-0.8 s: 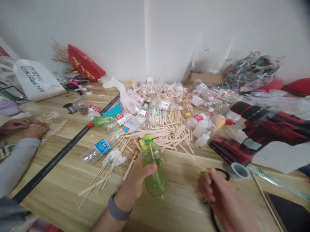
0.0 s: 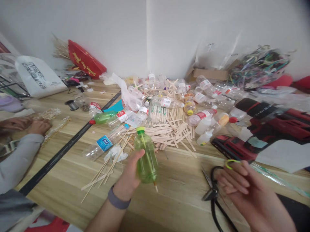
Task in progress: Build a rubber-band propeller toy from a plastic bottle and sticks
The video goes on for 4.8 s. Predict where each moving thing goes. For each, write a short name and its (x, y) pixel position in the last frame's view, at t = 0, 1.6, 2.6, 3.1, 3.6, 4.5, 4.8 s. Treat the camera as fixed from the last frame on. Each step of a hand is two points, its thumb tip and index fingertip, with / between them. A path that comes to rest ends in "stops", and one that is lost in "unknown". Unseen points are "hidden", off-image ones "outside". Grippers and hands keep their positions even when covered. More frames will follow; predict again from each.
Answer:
green bottle toy with stick propeller: hidden (155, 166) (158, 170) (163, 177) (155, 165) (146, 159) (154, 165)
yellow-green plastic pull ring: (232, 164) (220, 173) (232, 170) (197, 178) (244, 169) (268, 172) (222, 167)
right hand: (237, 158)/(243, 178) (227, 167)/(229, 190) (242, 169)/(242, 189) (206, 173)/(209, 195) (255, 168)/(254, 186) (272, 167)/(279, 190) (230, 162)/(230, 181)

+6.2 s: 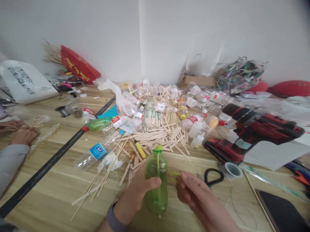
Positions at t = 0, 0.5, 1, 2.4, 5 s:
green bottle toy with stick propeller: (156, 181) (145, 168) (160, 185) (140, 172) (182, 162)
yellow-green plastic pull ring: (175, 175) (248, 175) (177, 178) (277, 182) hidden
left hand: (163, 180)/(164, 167) (146, 160)/(148, 158) (166, 181)/(166, 170) (149, 167)/(139, 156) (195, 178)/(180, 147)
right hand: (182, 169)/(182, 189) (252, 170)/(257, 189) (185, 172)/(183, 189) (277, 172)/(277, 193) (193, 179)/(192, 153)

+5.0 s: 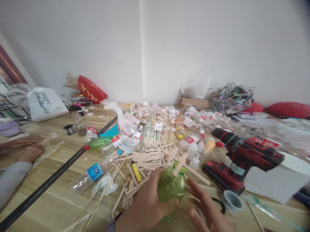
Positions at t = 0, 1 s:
green bottle toy with stick propeller: (171, 187) (174, 193)
left hand: (182, 205)/(171, 171) (169, 210)/(162, 191)
right hand: (184, 208)/(184, 178) (183, 195)/(172, 176)

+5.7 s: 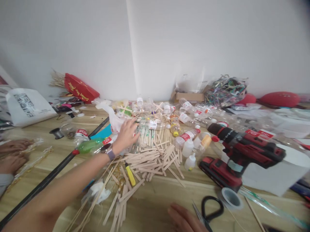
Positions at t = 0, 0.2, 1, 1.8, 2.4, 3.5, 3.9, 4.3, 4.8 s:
black scissors: (205, 222) (205, 222) (205, 222) outside outside outside outside (206, 222) (193, 215)
wooden craft stick: hidden hidden hidden outside (206, 214) (172, 225) (168, 223) (169, 219) (158, 203)
left hand: (139, 132)/(139, 125) (152, 160)/(151, 161) (165, 145)/(163, 141) outside outside/(205, 216) (163, 219)/(167, 218) (157, 223)/(158, 226) (157, 218)/(159, 227) (141, 194)/(142, 195)

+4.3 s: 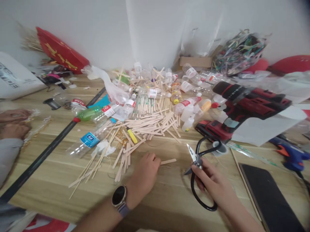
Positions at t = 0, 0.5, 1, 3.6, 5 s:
black scissors: (198, 162) (186, 160) (183, 158) stops
wooden craft stick: (167, 162) (156, 153) stops
clear bottle with white and red label: (149, 93) (149, 93) (149, 93) (160, 188) (150, 198)
white bottle cap: hidden hidden hidden (194, 163) (197, 157)
left hand: (157, 163)/(158, 168) (143, 148)/(144, 149) (149, 157)/(153, 158) (162, 212)/(164, 187) (176, 190)/(167, 151)
right hand: (189, 163)/(191, 170) (182, 162)/(186, 167) (186, 153)/(184, 155) (194, 154)/(190, 160) (175, 166)/(167, 160)

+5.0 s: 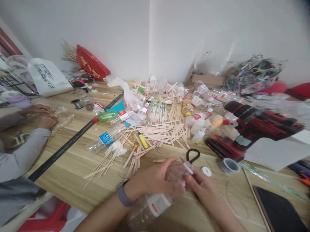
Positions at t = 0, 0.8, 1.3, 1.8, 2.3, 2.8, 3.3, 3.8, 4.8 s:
black scissors: (189, 163) (191, 170) (214, 179) (198, 178) (201, 192) (192, 200) (192, 201) (193, 202) (188, 201)
clear bottle with white and red label: (158, 200) (145, 193) (144, 189) (147, 197) (147, 200) (146, 204) (150, 202) (154, 205) (159, 211)
left hand: (186, 195)/(177, 159) (165, 166)/(174, 167) (165, 164)/(171, 163) (176, 185)/(172, 160) unknown
right hand: (185, 173)/(176, 167) (191, 181)/(191, 177) (196, 171)/(196, 170) (191, 182)/(189, 177) (192, 190)/(188, 185) (186, 192)/(179, 183) (193, 194)/(179, 184) (196, 197)/(181, 192) (194, 203)/(181, 182)

